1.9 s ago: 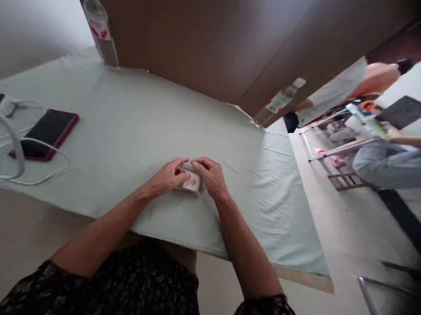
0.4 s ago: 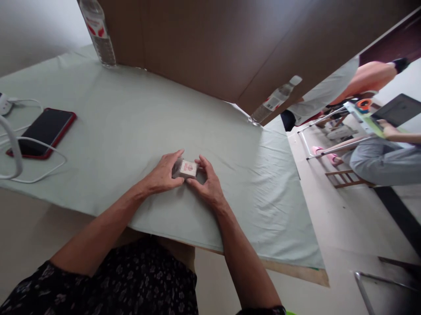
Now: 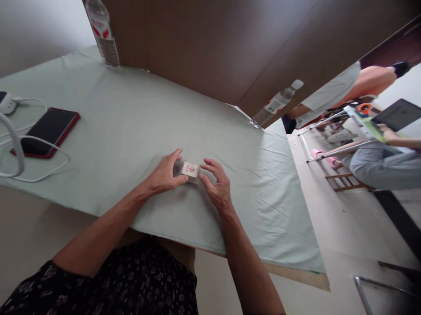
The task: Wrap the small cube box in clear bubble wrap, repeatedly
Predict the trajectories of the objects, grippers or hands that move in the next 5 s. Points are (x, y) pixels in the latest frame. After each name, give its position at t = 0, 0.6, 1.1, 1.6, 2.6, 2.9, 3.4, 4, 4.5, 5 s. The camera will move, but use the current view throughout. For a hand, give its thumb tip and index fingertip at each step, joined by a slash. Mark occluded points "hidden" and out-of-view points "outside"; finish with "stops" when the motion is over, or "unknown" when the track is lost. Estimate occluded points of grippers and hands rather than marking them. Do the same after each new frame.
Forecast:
small cream cube box with red logo: (190, 171) (188, 174) (184, 180) (188, 179) (191, 177) (191, 177) (235, 175) stops
left hand: (185, 176)/(182, 149) (192, 176)/(187, 150) (187, 166)/(188, 160) (184, 171)/(182, 170) (176, 153)/(179, 150) (177, 172)/(180, 166) (178, 184)/(185, 159) (179, 189)/(181, 158) stops
right hand: (201, 173)/(200, 166) (202, 149)/(199, 150) (223, 126)/(217, 130) (205, 163)/(203, 169) (194, 194)/(187, 189) (196, 191)/(192, 186) (228, 179)/(234, 167) (193, 200)/(199, 173) (198, 202)/(203, 179) (226, 177)/(233, 166)

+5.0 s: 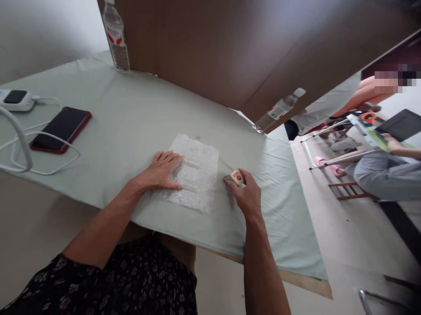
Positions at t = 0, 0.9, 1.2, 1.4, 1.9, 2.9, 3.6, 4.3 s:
small cream cube box with red logo: (236, 179) (191, 173) (191, 173) (192, 173) (192, 173) (191, 172) (191, 174) (188, 175)
clear bubble wrap sheet: (191, 173) (191, 173) (191, 173) (191, 173) (193, 164) (193, 160) stops
left hand: (180, 186)/(183, 158) (180, 186)/(185, 159) (179, 185)/(184, 158) (179, 184)/(184, 159) (185, 178)/(189, 162) (186, 170)/(182, 172) stops
right hand: (228, 178)/(235, 168) (188, 179)/(185, 163) (187, 179)/(188, 159) (196, 192)/(199, 176) (201, 185)/(197, 186) (197, 170)/(198, 174) (197, 168)/(197, 171) (190, 181)/(187, 171)

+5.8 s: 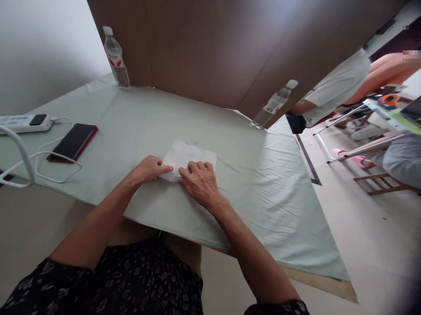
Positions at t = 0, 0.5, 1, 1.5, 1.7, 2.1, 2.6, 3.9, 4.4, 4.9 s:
small cream cube box with red logo: hidden hidden (190, 176) (194, 178) (194, 179) (195, 180) (193, 182) (194, 182) (190, 180) (187, 185)
clear bubble wrap sheet: (187, 161) (192, 159) (198, 161) (199, 168) (199, 168) (197, 167) (193, 164) (194, 167) (190, 172) (188, 182)
left hand: (172, 168)/(162, 172) (179, 166)/(173, 166) (181, 174)/(186, 176) (187, 178)/(190, 175) (188, 180)/(189, 178) (189, 179)/(189, 179) (188, 181)/(191, 174) (188, 178)/(196, 173) (186, 175)/(185, 158) (184, 181)/(185, 175)
right hand: (181, 177)/(182, 173) (181, 177)/(182, 169) (189, 183)/(189, 169) (206, 178)/(220, 169) (201, 177)/(213, 162) (199, 173)/(211, 157) (195, 176)/(197, 159) (193, 160)/(198, 160) (194, 162)/(192, 160) (188, 192)/(186, 176)

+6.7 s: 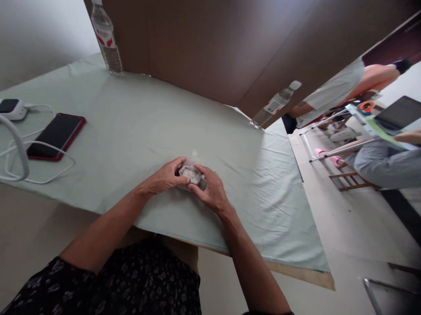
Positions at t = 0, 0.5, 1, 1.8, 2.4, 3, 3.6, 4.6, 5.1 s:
left hand: (190, 179)/(195, 164) (192, 175)/(190, 160) (190, 176)/(190, 159) (189, 169)/(191, 171) (189, 169)/(191, 171) (182, 167)/(183, 155) (183, 177)/(187, 153) (188, 179)/(191, 155) (191, 170)/(190, 168)
right hand: (189, 184)/(192, 165) (192, 176)/(199, 159) (199, 161)/(199, 156) (192, 174)/(189, 176) (186, 188)/(192, 160) (191, 183)/(202, 156) (190, 179)/(195, 160) (202, 154)/(197, 155) (212, 135)/(208, 138)

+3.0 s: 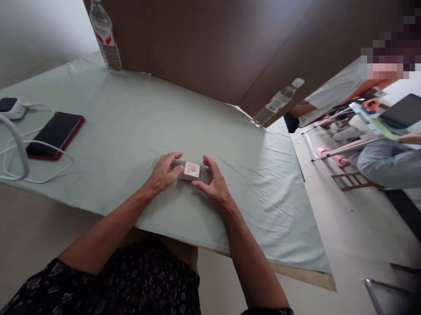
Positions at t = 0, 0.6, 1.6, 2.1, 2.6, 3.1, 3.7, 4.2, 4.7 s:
small cream cube box with red logo: (191, 171) (190, 170) (192, 174) (186, 184) (187, 187) (188, 184) (195, 177) stops
clear bubble wrap sheet: (191, 171) (190, 171) (191, 172) (192, 175) (188, 177) (191, 172) (197, 164) (196, 166) (192, 175)
left hand: (182, 166)/(183, 155) (183, 176)/(187, 152) (188, 179)/(191, 154) (191, 169)/(190, 168) (186, 162)/(188, 162) (186, 169)/(181, 168) (168, 156)/(168, 161) (178, 159)/(176, 155) (184, 179)/(183, 182)
right hand: (191, 183)/(202, 156) (189, 178)/(195, 159) (202, 153)/(197, 155) (212, 134)/(209, 137) (195, 168)/(196, 172) (204, 164)/(204, 171) (220, 162)/(220, 165) (222, 164)/(222, 161) (208, 187)/(211, 199)

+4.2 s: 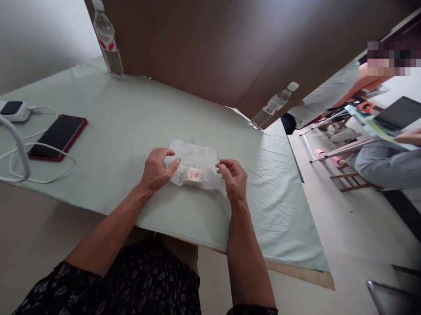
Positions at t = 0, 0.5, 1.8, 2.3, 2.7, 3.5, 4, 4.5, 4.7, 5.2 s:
small cream cube box with red logo: (195, 176) (195, 176) (195, 176) (195, 176) (237, 173) (191, 171) (192, 170) (192, 170) (192, 170) (190, 176)
clear bubble wrap sheet: (195, 166) (191, 175) (189, 171) (189, 171) (189, 171) (189, 171) (189, 171) (191, 163) (191, 160) (193, 165)
left hand: (178, 159)/(175, 156) (184, 178)/(183, 182) (179, 180)/(180, 164) (176, 185)/(183, 168) (176, 182)/(183, 164) (175, 183)/(184, 163) (174, 182)/(184, 165) (186, 180)/(186, 170) (186, 171)/(182, 172) (185, 172)/(181, 173)
right hand: (220, 164)/(220, 162) (207, 187)/(210, 198) (202, 198)/(204, 175) (205, 196)/(207, 177) (232, 176)/(241, 167) (193, 179)/(191, 160) (191, 208)/(188, 196) (204, 177)/(200, 179) (201, 167)/(200, 169) (196, 174)/(196, 175)

